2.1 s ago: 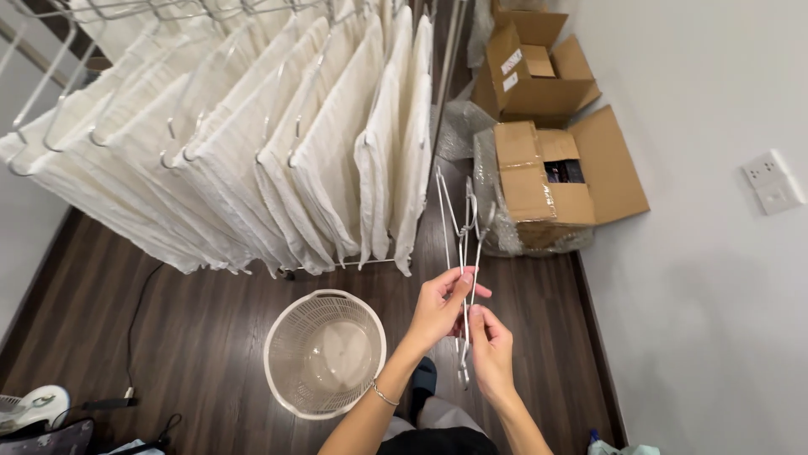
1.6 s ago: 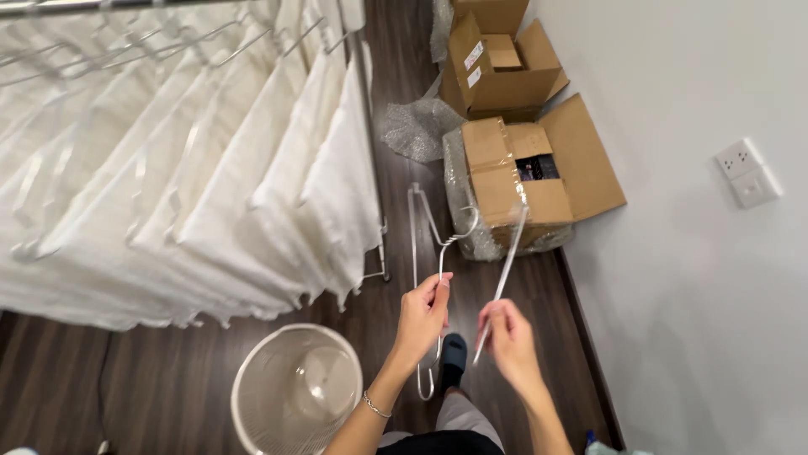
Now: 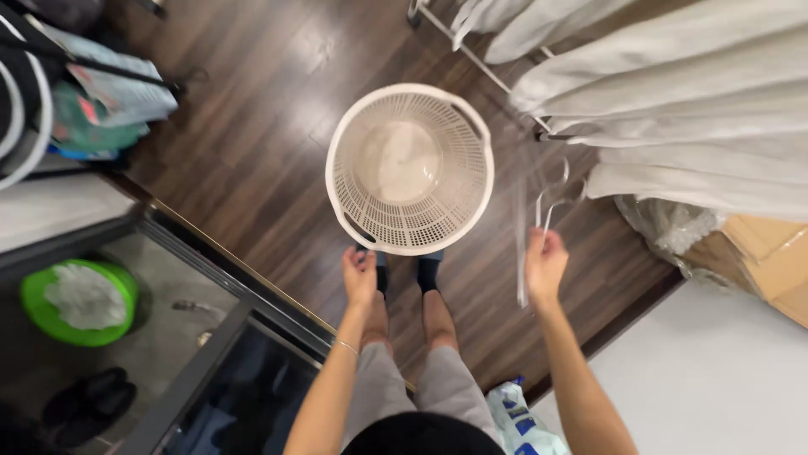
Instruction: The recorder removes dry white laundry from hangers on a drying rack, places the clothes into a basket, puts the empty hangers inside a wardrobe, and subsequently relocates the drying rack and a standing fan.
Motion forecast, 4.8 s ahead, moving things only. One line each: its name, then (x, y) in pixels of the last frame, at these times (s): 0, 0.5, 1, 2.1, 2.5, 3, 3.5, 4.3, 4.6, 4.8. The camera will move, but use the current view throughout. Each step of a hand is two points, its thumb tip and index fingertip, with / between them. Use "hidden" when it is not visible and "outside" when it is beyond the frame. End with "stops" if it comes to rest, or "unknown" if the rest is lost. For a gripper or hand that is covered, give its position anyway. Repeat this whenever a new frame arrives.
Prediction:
bunch of metal wire hangers: (533, 234) (508, 92) (514, 135) outside outside outside outside outside outside hidden
cream plastic laundry basket: (409, 169) (411, 132) (421, 154) outside outside outside outside hidden hidden hidden
left hand: (371, 251)/(355, 244) (355, 208)/(353, 209) (337, 212)/(341, 217) outside/(775, 167) outside outside outside unknown
right hand: (534, 229)/(529, 236) (520, 80)/(512, 88) (519, 141)/(513, 148) outside outside outside outside outside outside unknown

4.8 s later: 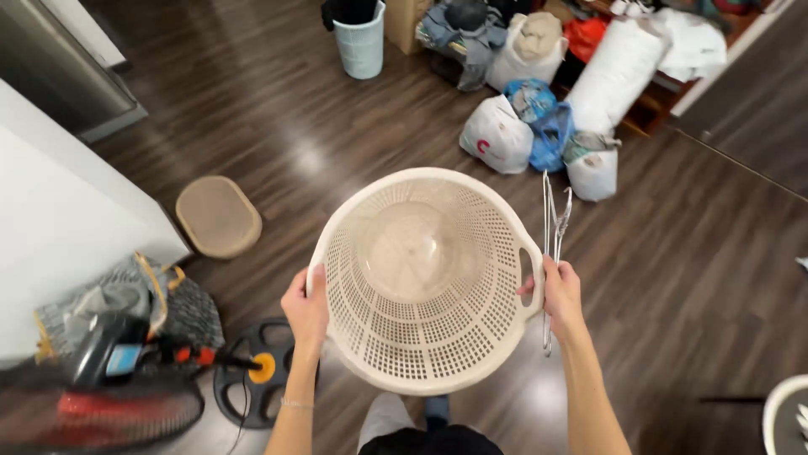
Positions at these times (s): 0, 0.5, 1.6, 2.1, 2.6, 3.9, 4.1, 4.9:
bunch of metal wire hangers: (552, 257) (465, 88) outside outside outside outside outside outside
cream plastic laundry basket: (423, 278) (389, 136) outside outside outside outside outside hidden
left hand: (315, 265)/(315, 263) (307, 126)/(307, 128) outside outside outside outside outside outside
right hand: (545, 253)/(536, 264) (477, 109)/(469, 119) outside outside outside outside outside outside

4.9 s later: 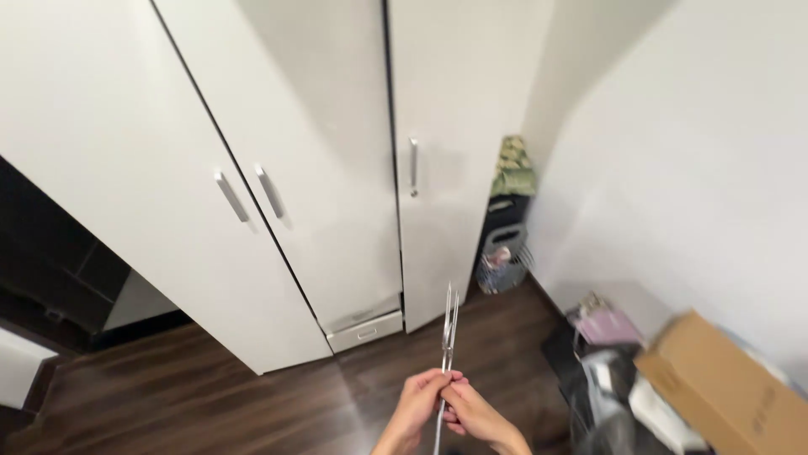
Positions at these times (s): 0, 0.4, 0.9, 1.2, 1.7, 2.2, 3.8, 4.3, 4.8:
bunch of metal wire hangers: (446, 367) (370, 283) (402, 209) (414, 162) (455, 43) outside outside outside hidden
white wardrobe door: (457, 152) (457, 152) (509, 76) (604, 76) outside outside hidden outside (452, 17)
left hand: (445, 373)/(460, 376) (372, 286)/(390, 287) (402, 212)/(413, 221) (421, 166)/(434, 177) (465, 57)/(476, 76) outside (499, 6)/outside (497, 40)/(496, 12) (366, 18)/(345, 2)
right hand: (442, 383)/(442, 399) (443, 202)/(440, 200) (453, 196)/(483, 189) (545, 217)/(548, 222) (492, 193)/(506, 186) (507, 15)/(497, 23) unknown

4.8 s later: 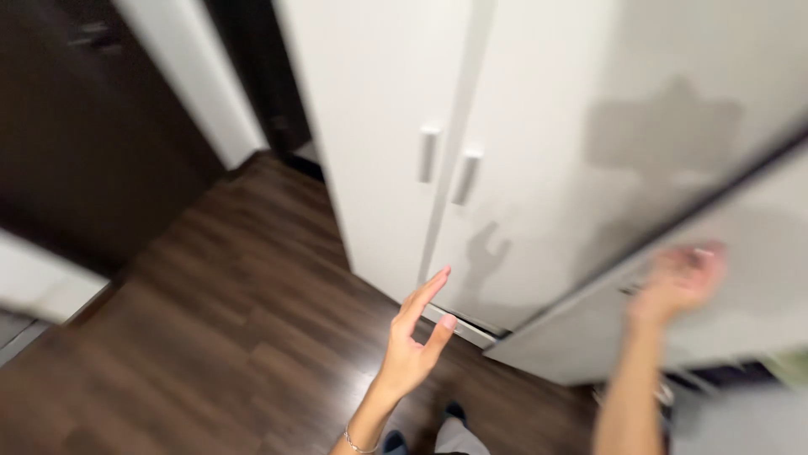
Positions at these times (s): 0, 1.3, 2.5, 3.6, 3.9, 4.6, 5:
left hand: (453, 315)/(445, 274) outside unknown
right hand: (683, 253)/(714, 248) outside unknown

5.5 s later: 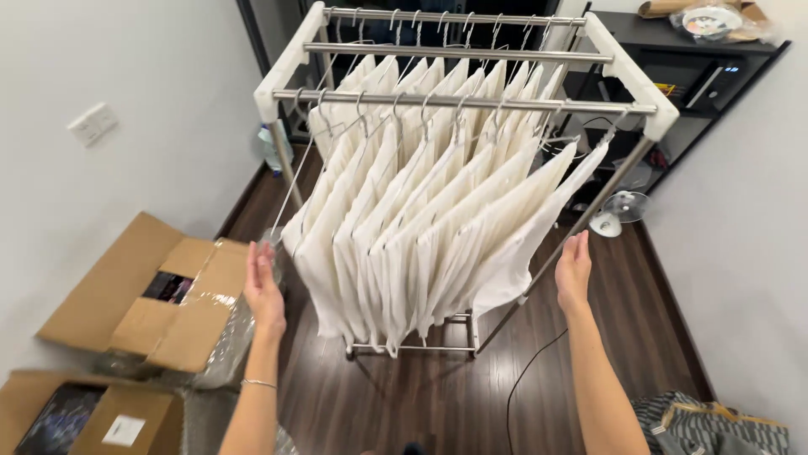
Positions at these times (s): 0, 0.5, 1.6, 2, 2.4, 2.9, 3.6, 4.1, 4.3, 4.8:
metal drying rack with white towels: (436, 190) (437, 214) (415, 193) (429, 168) (419, 165) (420, 184) (398, 191) (389, 152) (390, 143) (382, 134)
left hand: (264, 258)/(256, 242) (287, 249)/(281, 233) (300, 252)/(300, 246) (354, 226)/(352, 221) (365, 231)/(363, 214) (270, 155)/(248, 140) (247, 156)/(258, 161) (254, 151)/(263, 155) (269, 140)/(279, 150) (281, 139)/(290, 151)
right hand: (572, 238)/(583, 230) (569, 224)/(585, 222) (589, 183)/(576, 187) (442, 236)/(455, 216) (383, 206)/(404, 190) (364, 205)/(381, 203) (400, 215)/(403, 229) (438, 156)/(440, 172) (454, 130)/(455, 145) (461, 107)/(461, 124)

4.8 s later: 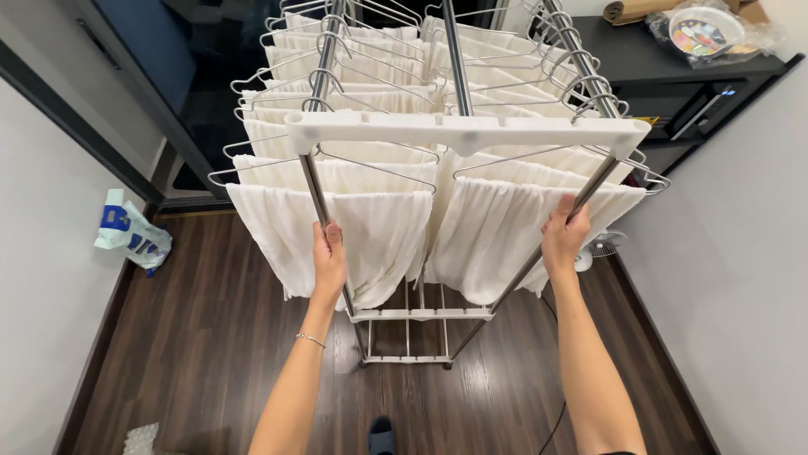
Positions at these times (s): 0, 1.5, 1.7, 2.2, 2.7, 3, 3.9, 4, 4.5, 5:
metal drying rack with white towels: (436, 190) (415, 258) stops
left hand: (333, 226)/(339, 234) (342, 236)/(337, 223) (333, 255)/(324, 241) (392, 317)/(366, 293) outside outside outside outside outside outside
right hand: (571, 196)/(562, 208) (440, 249)/(437, 238) (462, 249)/(457, 239) (438, 367)/(447, 352) outside outside outside outside outside outside

